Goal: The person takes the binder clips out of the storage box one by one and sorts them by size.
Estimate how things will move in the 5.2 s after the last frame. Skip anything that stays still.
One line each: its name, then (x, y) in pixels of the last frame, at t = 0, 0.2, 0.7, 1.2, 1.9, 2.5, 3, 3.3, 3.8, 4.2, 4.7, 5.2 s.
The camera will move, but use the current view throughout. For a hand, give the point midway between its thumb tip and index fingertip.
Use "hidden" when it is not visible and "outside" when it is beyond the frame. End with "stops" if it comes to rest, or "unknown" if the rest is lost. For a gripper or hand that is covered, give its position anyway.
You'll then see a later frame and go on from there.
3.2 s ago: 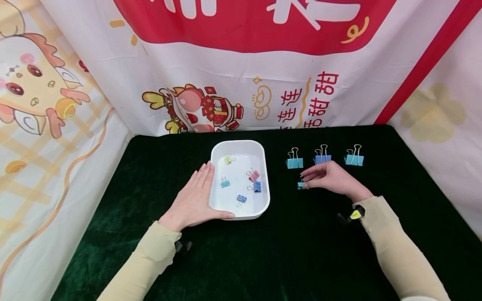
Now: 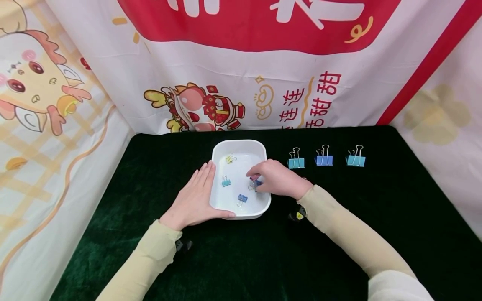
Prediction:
medium blue binder clip: (257, 185) (257, 185) (253, 192) (250, 189) (252, 175) (268, 160) (290, 153) (304, 156) (325, 170) (335, 183) stops
right hand: (248, 183) (249, 184) (246, 188) (246, 190) (245, 174) (263, 158) (286, 151) (298, 153) (319, 167) (329, 178) (329, 178) (326, 168)

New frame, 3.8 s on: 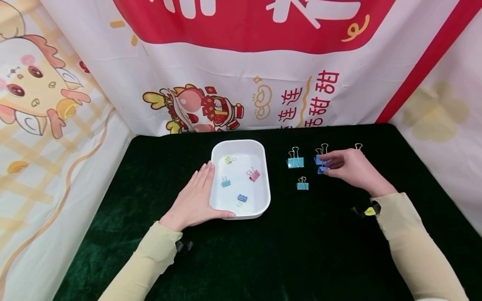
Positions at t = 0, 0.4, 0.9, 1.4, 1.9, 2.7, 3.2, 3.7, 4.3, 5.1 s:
medium blue binder clip: (323, 169) (334, 182) stops
pink binder clip: (255, 176) (255, 176) (255, 176) (255, 176) (255, 176) (255, 176) (254, 175) (248, 179) (246, 183) (244, 185)
right hand: (318, 166) (328, 177) (328, 177) (324, 167) (298, 161) (249, 173) (242, 174) (237, 181) (239, 183) (239, 187)

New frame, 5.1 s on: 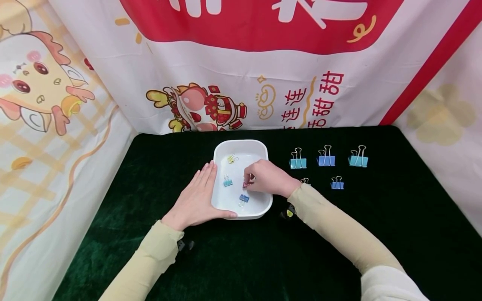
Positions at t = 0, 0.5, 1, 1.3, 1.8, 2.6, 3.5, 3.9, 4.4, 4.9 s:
pink binder clip: (246, 185) (250, 170) (281, 147) (306, 143) (345, 144) (364, 177) stops
right hand: (241, 187) (245, 169) (278, 146) (302, 140) (339, 139) (358, 170) (356, 163) (347, 151) (323, 150) (292, 164)

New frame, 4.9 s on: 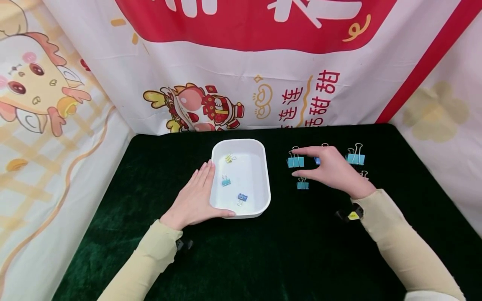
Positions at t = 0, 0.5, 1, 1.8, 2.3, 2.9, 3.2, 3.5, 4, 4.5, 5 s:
small teal binder clip: (226, 182) (226, 182) (226, 182) (226, 182) (226, 182) (225, 182) (224, 185) (226, 190) (227, 191) (228, 181) (238, 177)
right hand: (289, 163) (264, 176) (251, 177) (230, 184) (226, 182) (224, 184) (223, 186) (224, 189) (225, 191) (226, 184) (237, 180)

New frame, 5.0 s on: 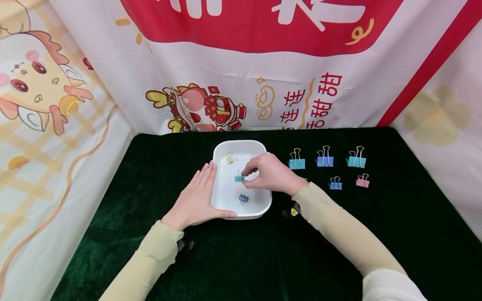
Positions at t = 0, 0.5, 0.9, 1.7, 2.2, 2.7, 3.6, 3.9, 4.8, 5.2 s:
small teal binder clip: (240, 178) (258, 173) (277, 175) (308, 199) (311, 204) stops
right hand: (239, 181) (258, 177) (276, 179) (306, 201) (310, 206) (308, 198) (271, 188) (254, 194) (238, 199) (236, 198)

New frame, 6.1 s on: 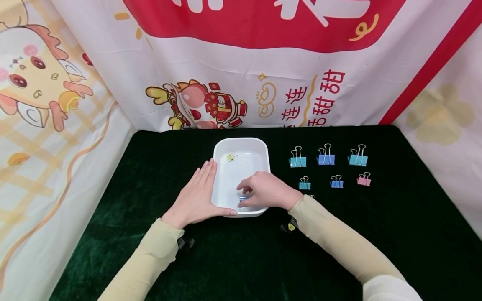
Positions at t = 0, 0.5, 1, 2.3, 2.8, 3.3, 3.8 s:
small blue binder clip: (242, 198) (244, 195) (253, 176) (311, 157) (329, 168) (342, 186) (343, 201)
right hand: (234, 198) (237, 196) (248, 178) (306, 157) (325, 168) (338, 184) (339, 196)

